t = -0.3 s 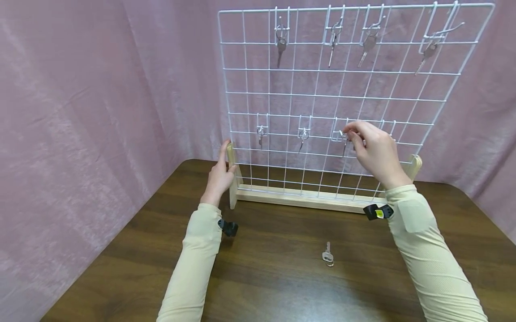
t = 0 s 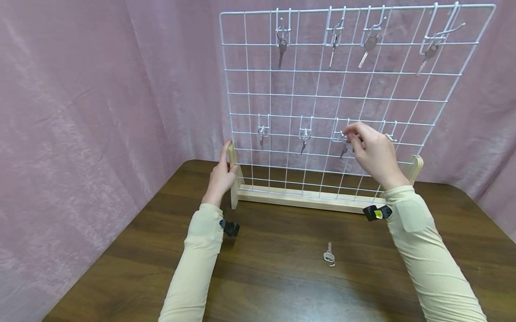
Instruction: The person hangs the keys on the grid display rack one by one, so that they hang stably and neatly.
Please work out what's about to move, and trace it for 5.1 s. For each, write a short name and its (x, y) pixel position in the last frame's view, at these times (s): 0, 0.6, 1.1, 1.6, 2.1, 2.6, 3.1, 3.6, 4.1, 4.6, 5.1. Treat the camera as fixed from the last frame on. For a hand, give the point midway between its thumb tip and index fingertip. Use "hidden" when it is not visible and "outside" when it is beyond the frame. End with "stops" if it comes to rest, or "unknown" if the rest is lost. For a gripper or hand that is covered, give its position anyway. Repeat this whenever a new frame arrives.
silver key with ring: (329, 256) (329, 256) (329, 256) (330, 256) (330, 258) (324, 256) (329, 255) (334, 252) (345, 239) (352, 206) (373, 192)
right hand: (345, 132) (346, 165) (326, 233) (326, 254) (328, 261) (330, 263) (333, 255) (335, 239) (339, 224) (351, 196) (371, 177)

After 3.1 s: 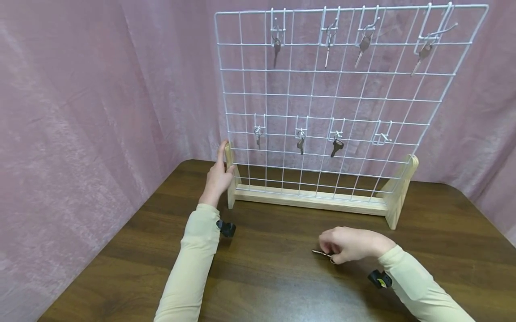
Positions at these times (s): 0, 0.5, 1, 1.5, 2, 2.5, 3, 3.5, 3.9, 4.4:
silver key with ring: (324, 254) (329, 251) (341, 238) (347, 205) (367, 191) (386, 163) (392, 152) (390, 152) (389, 150) (383, 149)
right hand: (329, 254) (330, 238) (334, 223) (346, 195) (366, 176) (387, 149) (395, 135) (392, 134) (393, 136) (394, 144)

